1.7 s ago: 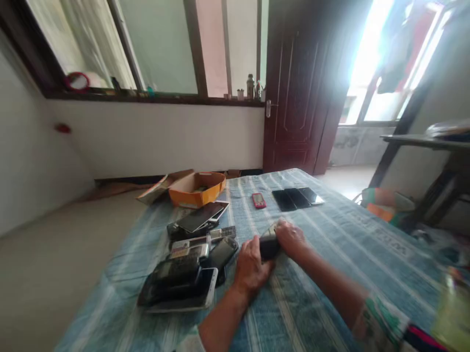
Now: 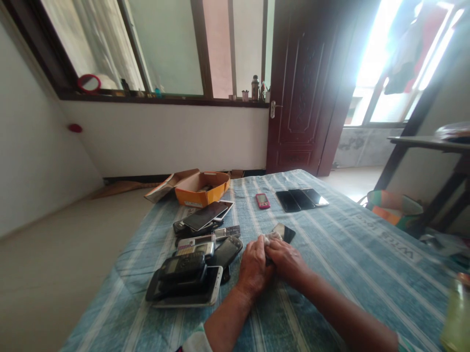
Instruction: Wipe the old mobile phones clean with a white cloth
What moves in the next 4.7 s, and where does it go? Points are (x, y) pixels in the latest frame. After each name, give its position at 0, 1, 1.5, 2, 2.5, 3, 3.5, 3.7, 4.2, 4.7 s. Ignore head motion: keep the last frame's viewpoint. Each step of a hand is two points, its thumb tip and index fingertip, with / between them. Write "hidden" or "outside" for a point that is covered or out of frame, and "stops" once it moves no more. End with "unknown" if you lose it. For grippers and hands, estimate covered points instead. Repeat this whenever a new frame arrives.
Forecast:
white cloth: (270, 240) (281, 238) (279, 244) (275, 242) (297, 242) (275, 238) (287, 246) (288, 245) (293, 245) (295, 243)
black smartphone: (282, 238) (283, 252) (281, 252) (295, 251) (284, 250) (291, 248) (277, 250) stops
left hand: (271, 264)/(266, 237) (292, 281)/(297, 254) (280, 266)/(274, 228) (282, 264)/(274, 227) (282, 266)/(271, 229) (281, 263)/(267, 229) (280, 262)/(265, 231) stops
right hand: (267, 255)/(263, 258) (292, 240)/(278, 238) (289, 250)/(280, 252) (278, 252)/(272, 254) (300, 250)/(294, 255) (276, 248)/(271, 249) (290, 256)/(281, 253) (293, 255)/(283, 252) (298, 255)/(289, 251) (300, 253)/(290, 250)

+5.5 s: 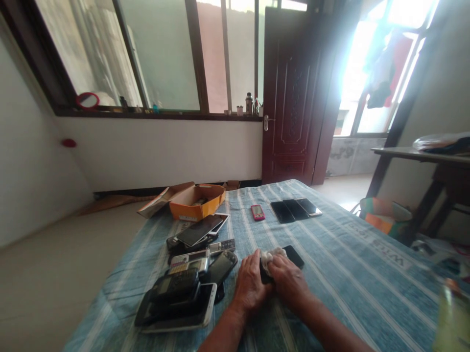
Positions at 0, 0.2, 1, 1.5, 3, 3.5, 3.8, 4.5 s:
white cloth: (269, 259) (266, 252) (277, 249) (285, 260) (267, 260) (284, 247) (261, 254) (260, 251)
black smartphone: (285, 260) (286, 259) (273, 267) (274, 265) (284, 260) (273, 265) (284, 259) (282, 259)
right hand: (273, 268)/(266, 267) (267, 261)/(261, 263) (279, 257)/(270, 258) (291, 270)/(279, 264) (266, 271)/(259, 270) (287, 256)/(276, 251) (264, 262)/(257, 266) (255, 270)/(253, 275)

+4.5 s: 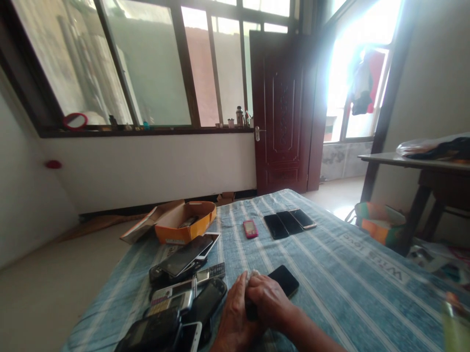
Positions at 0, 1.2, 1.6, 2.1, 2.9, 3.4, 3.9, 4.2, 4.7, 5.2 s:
white cloth: (254, 276) hidden (262, 279) (288, 282) (269, 296) (274, 289) (258, 297) (259, 297) (279, 274) (263, 281)
black smartphone: (278, 285) (270, 300) (279, 292) (273, 297) (274, 286) (266, 282) (272, 279) (272, 279) (265, 287) (270, 282)
left hand: (264, 316)/(249, 274) (258, 329)/(252, 284) (259, 327)/(255, 282) (259, 327)/(253, 283) (257, 318)/(254, 281) (259, 313)/(251, 280) (251, 316)/(248, 277) (251, 316)/(247, 278) (254, 318)/(249, 278) (252, 314)/(249, 278)

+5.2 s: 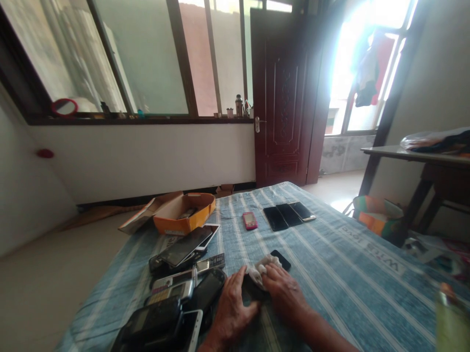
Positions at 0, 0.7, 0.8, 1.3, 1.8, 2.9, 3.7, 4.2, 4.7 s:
white cloth: (261, 271) (261, 262) (278, 257) (251, 275) (255, 279) (252, 268) (274, 277) (268, 283) (254, 278)
black smartphone: (268, 272) (261, 281) (264, 279) (271, 268) (271, 268) (271, 267) (266, 272) (268, 268) (271, 268)
left hand: (251, 302)/(247, 268) (253, 301)/(246, 267) (253, 303)/(245, 266) (253, 299)/(245, 267) (252, 300)/(247, 267) (254, 298)/(244, 266) (253, 303)/(246, 267) (254, 304)/(250, 269) (240, 299)/(245, 267)
right hand: (265, 282)/(257, 279) (273, 272)/(261, 268) (284, 267)/(270, 261) (247, 292)/(243, 291) (254, 297)/(249, 297) (246, 285)/(242, 282) (277, 292)/(266, 280) (272, 300)/(261, 291) (248, 296)/(242, 293)

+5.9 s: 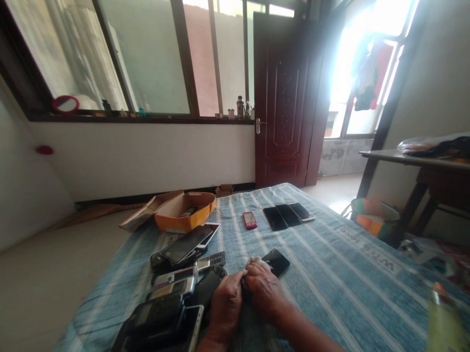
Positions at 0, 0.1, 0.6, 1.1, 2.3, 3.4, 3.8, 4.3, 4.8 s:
white cloth: (253, 266) (253, 267) (255, 280) (259, 261) (269, 275) (268, 259) (255, 273) (277, 262) (267, 273)
black smartphone: (271, 266) (271, 266) (270, 265) (261, 276) (266, 268) (262, 275) (273, 264) (264, 274) (269, 266)
left hand: (238, 280)/(247, 278) (237, 280)/(245, 281) (241, 280)/(246, 280) (238, 279)/(239, 266) (237, 280)/(240, 266) (246, 282)/(244, 268) (244, 286)/(245, 267) (249, 284)/(246, 267) (247, 280)/(246, 267)
right hand: (246, 281)/(242, 284) (246, 281)/(242, 284) (258, 292)/(250, 291) (268, 267)/(258, 268) (276, 288)/(263, 276) (274, 267)/(264, 259) (259, 287)/(249, 277) (286, 272)/(273, 264) (275, 288)/(264, 275)

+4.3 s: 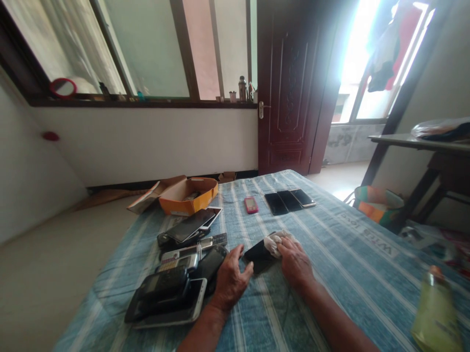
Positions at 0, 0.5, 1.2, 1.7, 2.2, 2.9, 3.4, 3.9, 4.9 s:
white cloth: (275, 243) (265, 253) (277, 249) (262, 257) (270, 253) (259, 263) (256, 260) (255, 251) (251, 248)
black smartphone: (262, 253) (267, 247) (262, 252) (268, 247) (262, 250) (269, 247) stops
left hand: (248, 262)/(245, 247) (245, 258)/(245, 247) (246, 260)/(246, 247) (248, 263)/(247, 247) (251, 264)/(248, 246) (244, 256)/(248, 245) (246, 252)/(248, 246) (251, 251)/(249, 245) (248, 248)/(247, 244)
right hand: (283, 252)/(271, 245) (272, 266)/(262, 255) (283, 256)/(273, 250) (266, 268)/(258, 261) (276, 259)/(268, 260) (261, 271)/(255, 277) (259, 270)/(254, 273) (251, 268)/(249, 270) (248, 258)/(247, 259)

